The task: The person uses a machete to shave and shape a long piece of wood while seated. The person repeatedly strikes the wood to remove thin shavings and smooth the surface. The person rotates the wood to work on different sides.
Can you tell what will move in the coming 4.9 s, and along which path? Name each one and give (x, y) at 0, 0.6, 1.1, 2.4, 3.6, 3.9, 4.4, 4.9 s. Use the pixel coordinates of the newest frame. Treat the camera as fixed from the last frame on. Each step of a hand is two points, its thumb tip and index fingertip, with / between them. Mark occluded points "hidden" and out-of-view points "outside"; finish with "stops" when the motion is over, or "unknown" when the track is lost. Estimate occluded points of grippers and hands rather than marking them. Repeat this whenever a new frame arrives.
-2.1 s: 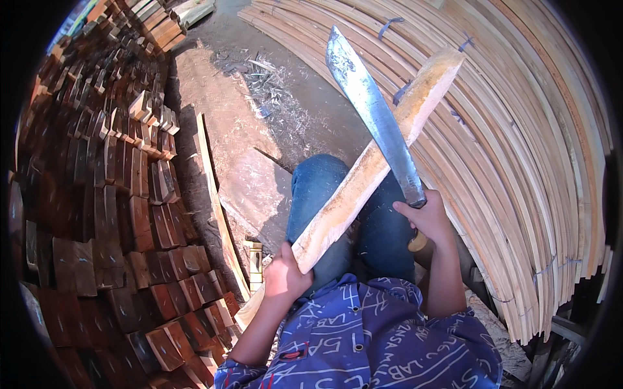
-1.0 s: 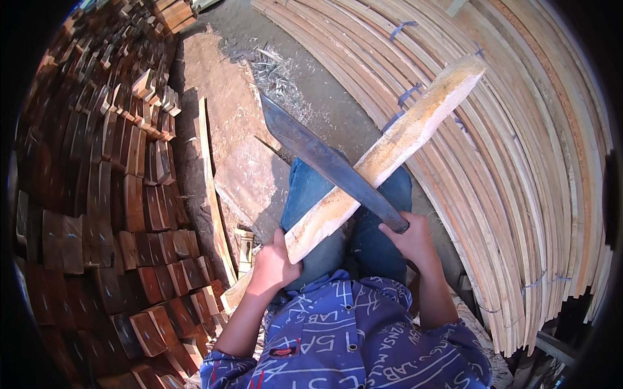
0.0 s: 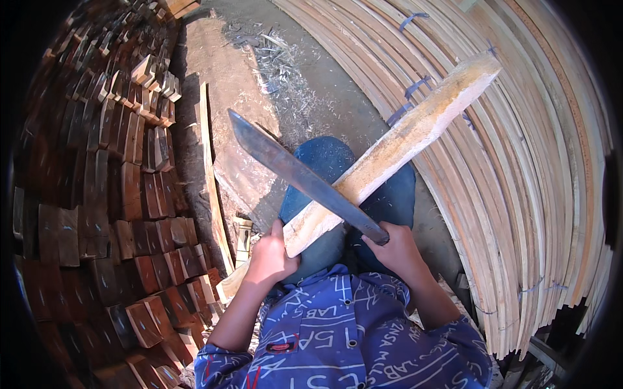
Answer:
machete with wooden handle: (310, 183) (360, 137) (394, 131) (387, 132) (334, 168) (337, 165) (355, 107) (304, 152)
long pale piece of wood: (372, 170) (372, 171) (372, 170) (361, 165) (337, 153) (338, 151) (340, 137) (342, 136)
left hand: (290, 251)/(279, 228) (291, 251)/(284, 231) (285, 254)/(286, 228) (283, 259)/(295, 237) (272, 250)/(284, 240) (284, 236)/(284, 239) (290, 236)/(290, 241) (288, 241)/(284, 242)
right hand: (366, 236)/(375, 234) (374, 219)/(385, 222) (381, 217)/(392, 220) (378, 217)/(388, 221) (369, 233)/(379, 229) (370, 231)/(373, 226) (384, 191)/(394, 182) (378, 177)/(384, 164)

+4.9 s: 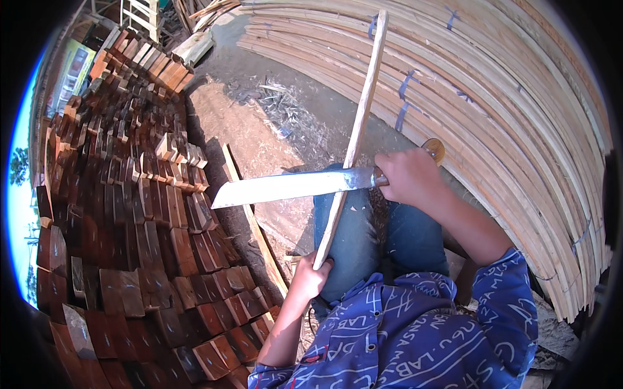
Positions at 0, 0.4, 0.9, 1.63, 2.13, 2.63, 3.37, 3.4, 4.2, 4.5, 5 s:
machete with wooden handle: (316, 183) (327, 187) (336, 160) (341, 109) (324, 167) (318, 141) (334, 179) (335, 180) (398, 55) (361, 104) (393, 114)
long pale piece of wood: (350, 158) (358, 162) (362, 159) (355, 154) (351, 159) (353, 153) (363, 163) (364, 164) (359, 155) (356, 153) (369, 163)
left hand: (328, 263)/(326, 264) (336, 265)/(324, 263) (338, 266)/(320, 257) (332, 270)/(319, 253) (330, 275)/(319, 259) (328, 273)/(317, 253) (331, 272)/(318, 255) (331, 272)/(318, 255) (327, 265)/(315, 252) (328, 268)/(316, 253) (325, 265)/(310, 252)
right hand: (386, 184)/(387, 171) (405, 171)/(408, 163) (401, 177)/(416, 171) (417, 157)/(425, 155) (399, 153)/(402, 145) (404, 165)/(409, 159) (411, 164)/(414, 155) (413, 166)/(416, 157) (440, 129)/(448, 133) (406, 179)/(417, 187) (401, 215)/(413, 216)

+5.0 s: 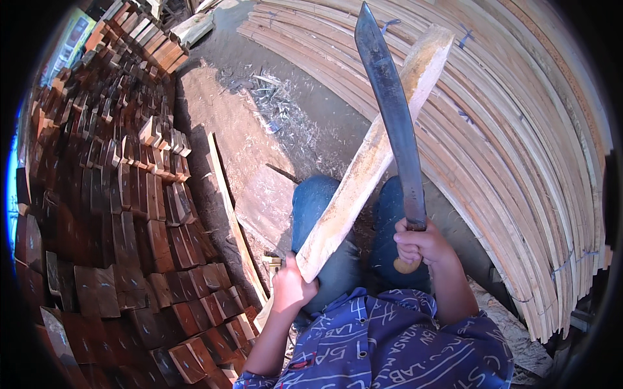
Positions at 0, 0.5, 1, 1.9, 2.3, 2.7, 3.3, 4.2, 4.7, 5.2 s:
machete with wooden handle: (401, 131) (391, 158) (423, 128) (368, 161) (353, 174) (425, 121) (401, 137) (405, 139) (414, 143) (433, 129)
long pale piece of wood: (364, 175) (374, 203) (371, 181) (372, 191) (373, 192) (373, 184) (374, 185) (373, 186) (374, 192) (373, 180)
right hand: (395, 237)/(408, 239) (390, 248)/(399, 254) (401, 227)/(411, 231) (397, 244)/(407, 246) (399, 243)/(412, 250) (412, 225)/(421, 231) (401, 234)/(408, 239) (415, 227)/(423, 233) (422, 229)/(429, 235) (422, 226)/(430, 233)

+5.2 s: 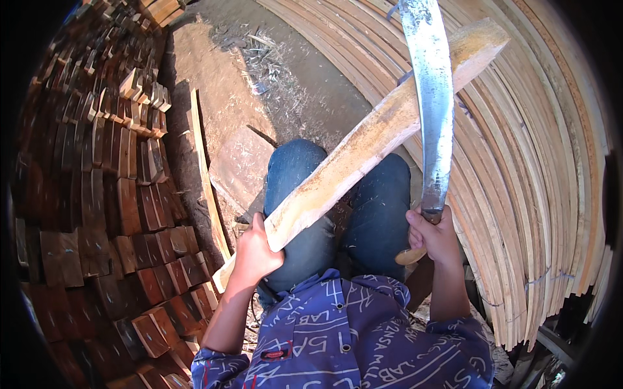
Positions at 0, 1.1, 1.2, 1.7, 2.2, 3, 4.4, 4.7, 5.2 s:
machete with wooden handle: (436, 112) (417, 111) (399, 116) (417, 103) (435, 96) (438, 92) (400, 117) (299, 183) (306, 166)
right hand: (408, 212)/(415, 221) (397, 216)/(404, 223) (391, 219)/(400, 227) (397, 201)/(405, 210) (401, 203)/(410, 212) (410, 202)/(417, 211) (393, 219)/(401, 226) (361, 245)/(368, 235) (356, 236)/(366, 236)

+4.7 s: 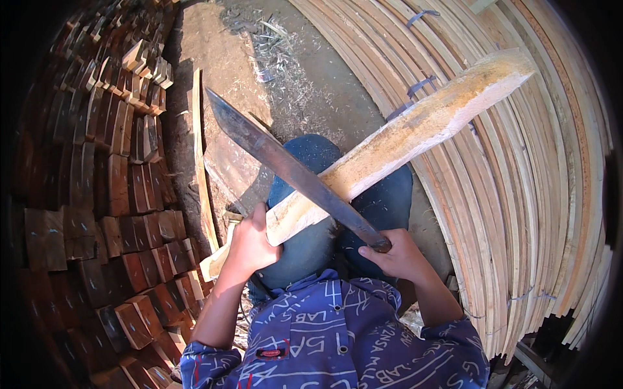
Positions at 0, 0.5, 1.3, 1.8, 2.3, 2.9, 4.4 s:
machete with wooden handle: (304, 180) (313, 163) (427, 108) (417, 108) (411, 105) (406, 113) (357, 131)
right hand: (362, 248)/(368, 239) (359, 239)/(367, 240) (378, 209)/(382, 221) (378, 212)/(384, 225) (384, 210)/(392, 218) (379, 215)/(386, 223) (375, 224)/(385, 232)

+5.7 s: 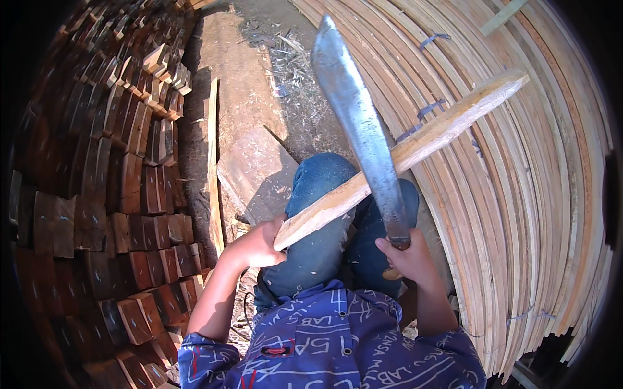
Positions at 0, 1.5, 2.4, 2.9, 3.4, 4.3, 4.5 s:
machete with wooden handle: (372, 148) (313, 190) (327, 183) (305, 203) (324, 191) (388, 160) (402, 163)
long pale piece of wood: (382, 171) (382, 176) (380, 181) (367, 179) (344, 181) (345, 196) (349, 223)
left hand: (280, 257)/(289, 223) (279, 255)/(286, 222) (282, 258)/(285, 226) (282, 253)/(276, 227) (273, 264)/(264, 233) (263, 273)/(242, 262) (251, 277)/(247, 270)
right hand: (379, 239)/(385, 243) (366, 262)/(372, 260) (367, 264)/(376, 266) (357, 265)/(366, 261) (351, 262)/(357, 261) (397, 229)/(388, 245) (407, 235)/(394, 249)

